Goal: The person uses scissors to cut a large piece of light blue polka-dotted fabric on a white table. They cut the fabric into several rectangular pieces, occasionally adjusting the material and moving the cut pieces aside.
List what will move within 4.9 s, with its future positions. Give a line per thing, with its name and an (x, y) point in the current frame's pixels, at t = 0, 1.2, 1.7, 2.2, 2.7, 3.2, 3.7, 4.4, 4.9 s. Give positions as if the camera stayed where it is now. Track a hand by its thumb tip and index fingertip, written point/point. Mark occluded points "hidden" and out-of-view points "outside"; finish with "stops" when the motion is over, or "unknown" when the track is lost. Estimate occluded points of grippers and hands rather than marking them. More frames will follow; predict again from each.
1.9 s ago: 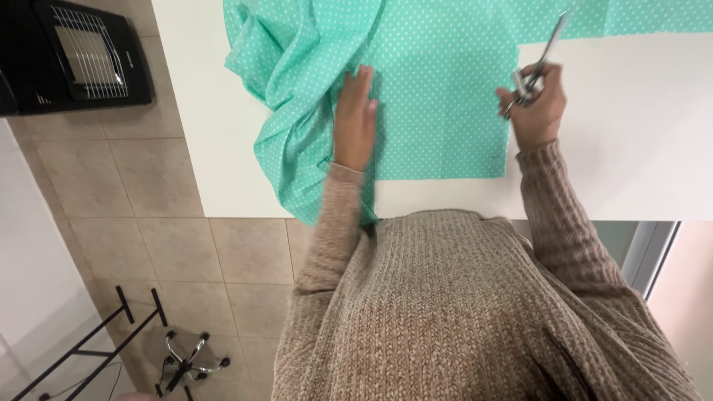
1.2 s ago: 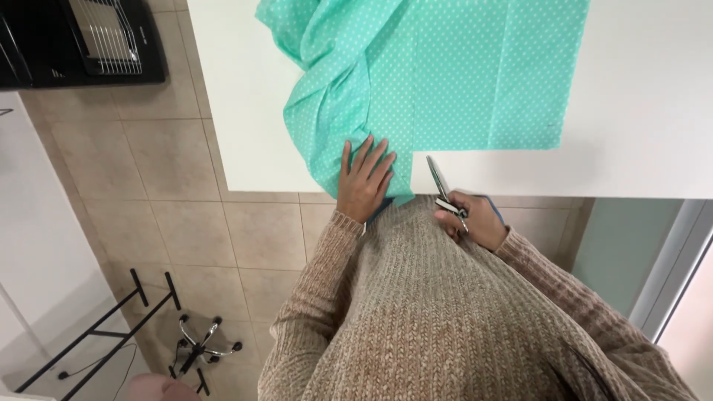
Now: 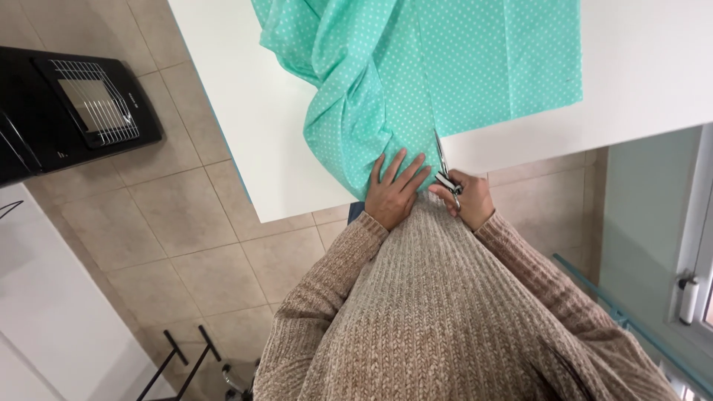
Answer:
metal scissors: (447, 178) (440, 153) (441, 141) (442, 130) (441, 117) (440, 107) (438, 97) (437, 89) (436, 75)
right hand: (431, 188)/(441, 193) (425, 166)/(435, 175) (424, 151)/(433, 163) (425, 141)/(433, 155) (425, 131)/(432, 144) (425, 119)/(430, 131) (421, 109)/(429, 123) (421, 102)/(430, 115) (419, 87)/(427, 102)

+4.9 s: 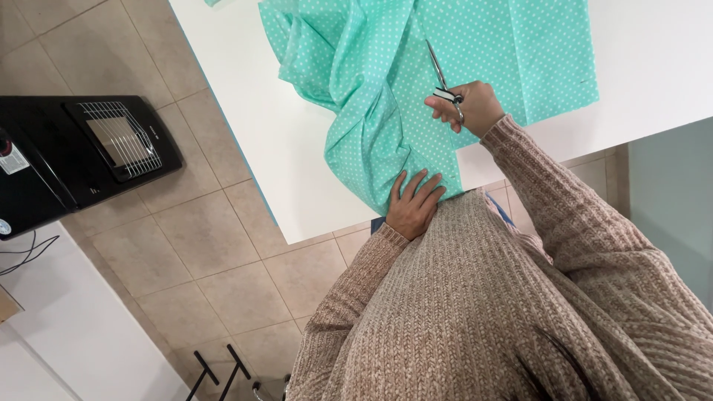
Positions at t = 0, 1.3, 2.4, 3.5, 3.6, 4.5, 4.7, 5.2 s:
metal scissors: (444, 89) (440, 65) (450, 68) (454, 59) (456, 58) (443, 57) (437, 61) (425, 67)
large turquoise polka-dot fabric: (421, 76) (417, 62) (338, 48) (350, 70) (348, 71) (346, 76) (344, 75) (337, 77)
left hand: (437, 195)/(444, 186) (440, 200)/(444, 187) (389, 106)/(352, 83) (422, 138)/(393, 116) (422, 137)/(393, 115) (422, 134)/(392, 114) (422, 133)/(392, 113) (413, 135)/(385, 115)
right hand: (429, 102)/(438, 115) (417, 78)/(435, 94) (451, 95)/(457, 79) (476, 79)/(470, 64) (479, 76)/(472, 63) (465, 77)/(462, 67) (457, 81)/(450, 69) (441, 89)/(438, 74)

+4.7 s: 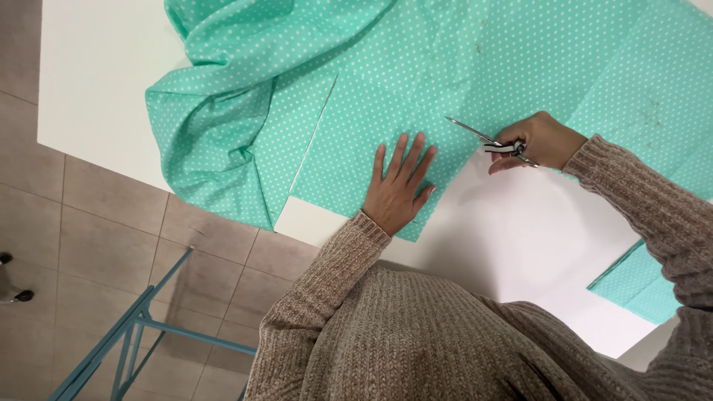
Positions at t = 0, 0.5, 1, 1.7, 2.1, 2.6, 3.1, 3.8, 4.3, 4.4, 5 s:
metal scissors: (497, 144) (494, 141) (485, 135) (480, 126) (478, 124) (469, 117) (464, 113) (454, 103) (447, 96) (446, 94) (435, 88)
large turquoise polka-dot fabric: (427, 69) (411, 71) (396, 73) (376, 81) (366, 87) (353, 91) (351, 92) (348, 86) (343, 78) (342, 77) (348, 34)
right hand: (497, 173)/(499, 159) (486, 170)/(493, 156) (477, 164)/(483, 153) (469, 156)/(475, 145) (464, 159)/(473, 147) (452, 151)/(460, 140) (446, 147)/(458, 137) (434, 138)/(448, 130) (427, 131)/(438, 122) (427, 132)/(438, 122) (417, 123)/(425, 111)

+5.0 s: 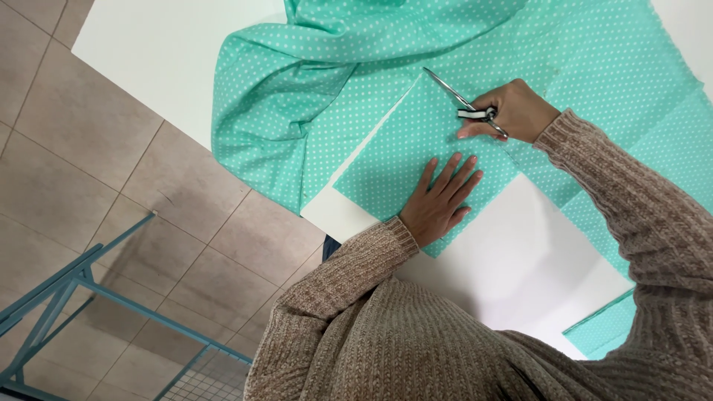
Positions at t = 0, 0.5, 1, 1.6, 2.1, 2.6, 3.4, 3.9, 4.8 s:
metal scissors: (470, 108) (469, 101) (457, 128) (470, 217) (455, 231) stops
rectangular turquoise polka-dot fabric piece: (423, 162) (424, 159) (407, 165) (405, 175) (406, 164) (476, 242) (556, 249) (563, 245) (561, 246)
left hand: (470, 203)/(483, 170) (472, 200)/(485, 168) (461, 210)/(477, 177) (458, 216)/(483, 182) (425, 119)/(441, 87) (524, 256)/(537, 253) (618, 225)/(626, 213) (605, 212)/(619, 204) (615, 213)/(615, 215)
right hand: (463, 137)/(471, 127) (461, 135)/(471, 126) (454, 160)/(470, 134) (474, 244)/(505, 230) (477, 209)/(515, 198) (523, 288)/(525, 270) (607, 264)/(608, 265) (603, 294)/(622, 291) (599, 295)/(613, 293)

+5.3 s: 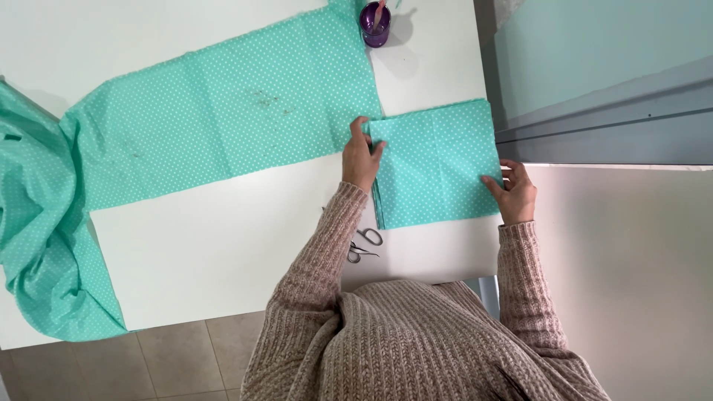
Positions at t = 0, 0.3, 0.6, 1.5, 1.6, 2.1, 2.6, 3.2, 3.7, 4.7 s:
large turquoise polka-dot fabric: (167, 134) (167, 134) (167, 134) (169, 147) (164, 142) (154, 158) (159, 162) (141, 170) (123, 171) (112, 159)
rectangular turquoise polka-dot fabric piece: (435, 165) (410, 185) stops
left hand: (383, 143)/(366, 118) (358, 149)/(337, 125) (211, 188)/(187, 178) outside outside outside outside outside outside (226, 174)/(221, 142)
right hand: (484, 180)/(502, 162) (476, 175)/(491, 157) (414, 189)/(413, 180) (227, 193)/(235, 158) (222, 199)/(227, 161) (229, 210)/(236, 178) (196, 212)/(195, 181) (189, 220)/(192, 186) (209, 132)/(241, 104) (360, 253)/(368, 247)

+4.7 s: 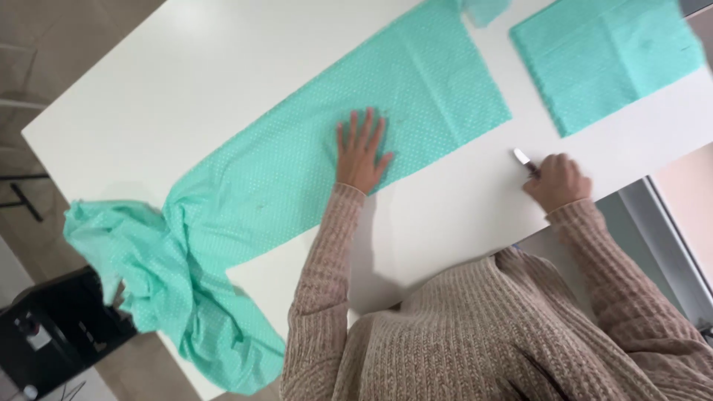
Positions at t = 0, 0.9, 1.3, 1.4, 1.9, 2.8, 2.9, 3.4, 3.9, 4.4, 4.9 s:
metal scissors: (533, 168) outside outside stops
large turquoise polka-dot fabric: (278, 184) (259, 201) stops
rectangular turquoise polka-dot fabric piece: (607, 53) (619, 56) (627, 56) (628, 56) (632, 64) (617, 61) (616, 62) (627, 54) (622, 61) (617, 50) (476, 126)
left hand: (393, 152)/(385, 119) (552, 35)/(542, 25) (558, 35)/(550, 28) (559, 37)/(551, 30) (563, 37)/(560, 38) (575, 22)/(571, 9) (603, 31)/(594, 17) (598, 35)/(598, 17) (569, 42)/(558, 23) (611, 56)/(631, 28) (409, 157)/(399, 140)
right hand: (538, 187)/(549, 176) outside outside (577, 16)/(577, 3) (574, 30)/(583, 20) (598, 44)/(598, 47) (593, 48)/(595, 49) (596, 41)/(594, 44) (593, 46)/(590, 46) (647, 37)/outside (551, 68)/(556, 70)

